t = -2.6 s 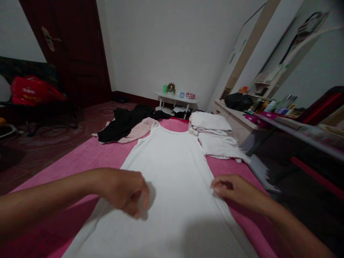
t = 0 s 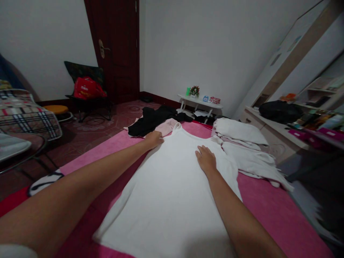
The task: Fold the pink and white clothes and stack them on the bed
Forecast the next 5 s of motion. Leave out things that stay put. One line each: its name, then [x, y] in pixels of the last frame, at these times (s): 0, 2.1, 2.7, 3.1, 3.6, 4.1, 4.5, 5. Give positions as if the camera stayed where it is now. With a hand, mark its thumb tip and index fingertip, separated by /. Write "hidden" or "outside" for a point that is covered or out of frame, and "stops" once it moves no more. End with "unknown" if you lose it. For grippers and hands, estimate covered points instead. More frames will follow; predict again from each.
white tank top: [175, 185] [198, 176] [195, 176] [195, 176] [197, 177] [197, 178] [195, 180] [196, 181]
left hand: [162, 141]/[161, 139] [192, 223]/[190, 219] [183, 132]/[182, 131] [188, 127]/[187, 128] [196, 133]/[198, 129] [184, 149]/[190, 140] [187, 147]/[191, 144] [188, 147]/[190, 143]
right hand: [198, 151]/[199, 147] [193, 150]/[193, 146] [192, 152]/[187, 146] [193, 151]/[188, 145] [200, 153]/[198, 150] [201, 154]/[200, 154] [197, 154]/[195, 148] [207, 154]/[204, 155]

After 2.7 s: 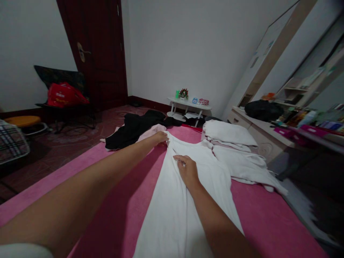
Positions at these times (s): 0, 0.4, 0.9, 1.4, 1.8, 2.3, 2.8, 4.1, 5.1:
white tank top: [184, 193] [183, 194] [185, 194] [185, 196] [184, 198] [185, 200] [185, 202] [187, 228] [198, 236]
left hand: [170, 139]/[169, 137] [175, 133]/[174, 134] [184, 140]/[186, 135] [171, 159]/[178, 147] [174, 157]/[179, 152] [175, 156]/[178, 151] [175, 166]/[181, 163] [169, 166]/[172, 163] [185, 207]/[200, 193]
right hand: [180, 162]/[174, 156] [180, 162]/[175, 155] [188, 163]/[186, 159] [190, 164]/[189, 164] [186, 164]/[183, 157] [196, 163]/[193, 164] [197, 165]/[192, 162] [192, 195]/[179, 194] outside

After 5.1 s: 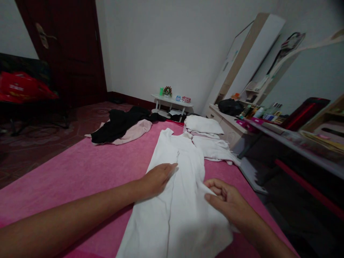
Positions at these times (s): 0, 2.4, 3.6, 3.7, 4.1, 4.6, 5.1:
white tank top: [177, 190] [172, 173] [163, 187] [164, 189] [163, 188] [165, 186] [165, 183]
left hand: [169, 177]/[179, 166] [172, 161]/[174, 154] [166, 159]/[173, 157] [167, 160]/[173, 158] [166, 160]/[173, 158] [169, 149]/[171, 146] [172, 146]/[170, 142]
right hand: [202, 201]/[202, 197] [184, 127]/[185, 129] [184, 198]/[183, 201] [182, 245]/[182, 224] outside/[179, 257] [191, 228]/[179, 224] [197, 223]/[181, 224]

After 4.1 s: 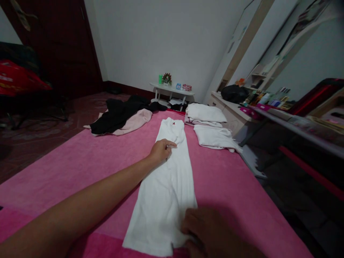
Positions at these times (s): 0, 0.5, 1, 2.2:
left hand: [168, 149]/[176, 146] [171, 138]/[173, 135] [174, 135]/[172, 131] [164, 138]/[170, 134]
right hand: [190, 242]/[185, 235] [196, 211]/[184, 208] [201, 206]/[186, 207] [195, 188]/[184, 188]

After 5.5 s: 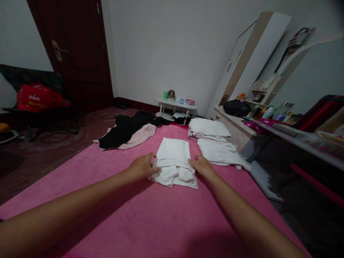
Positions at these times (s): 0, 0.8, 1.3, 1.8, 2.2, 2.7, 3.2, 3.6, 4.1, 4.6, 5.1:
white tank top: [174, 162] [184, 148] [198, 130] [215, 137] [216, 136] [216, 137] [215, 136] [213, 145] stops
black shirt with a white panel: [126, 128] [126, 128] [126, 128] [126, 128] [126, 128] [126, 128] [126, 128] [126, 128] [126, 128] [126, 128] [132, 124]
left hand: [159, 169]/[157, 160] [187, 193]/[196, 192] [189, 194]/[202, 197] [187, 187]/[196, 188] [188, 190]/[195, 193] [187, 192]/[195, 197] [187, 194]/[194, 197] [188, 194]/[195, 196] [186, 196]/[192, 199] [146, 138]/[145, 127] [127, 130]/[121, 128]

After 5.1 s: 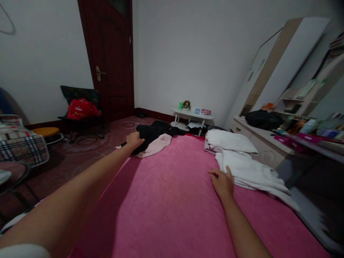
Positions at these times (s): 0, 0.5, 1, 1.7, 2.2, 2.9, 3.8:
black shirt with a white panel: [149, 134] [169, 133] [183, 166] [173, 164] [189, 180] [185, 194] [179, 170]
left hand: [145, 139]/[140, 137] [175, 157]/[176, 157] [188, 167]/[191, 159] [166, 140]/[167, 137] outside/[222, 249] [163, 160]/[163, 159] [145, 147]/[141, 135]
right hand: [212, 174]/[210, 172] [215, 171]/[212, 170] [216, 169]/[213, 167] [200, 171]/[195, 161] [214, 158]/[214, 149] [201, 193]/[194, 173] [187, 210]/[180, 185]

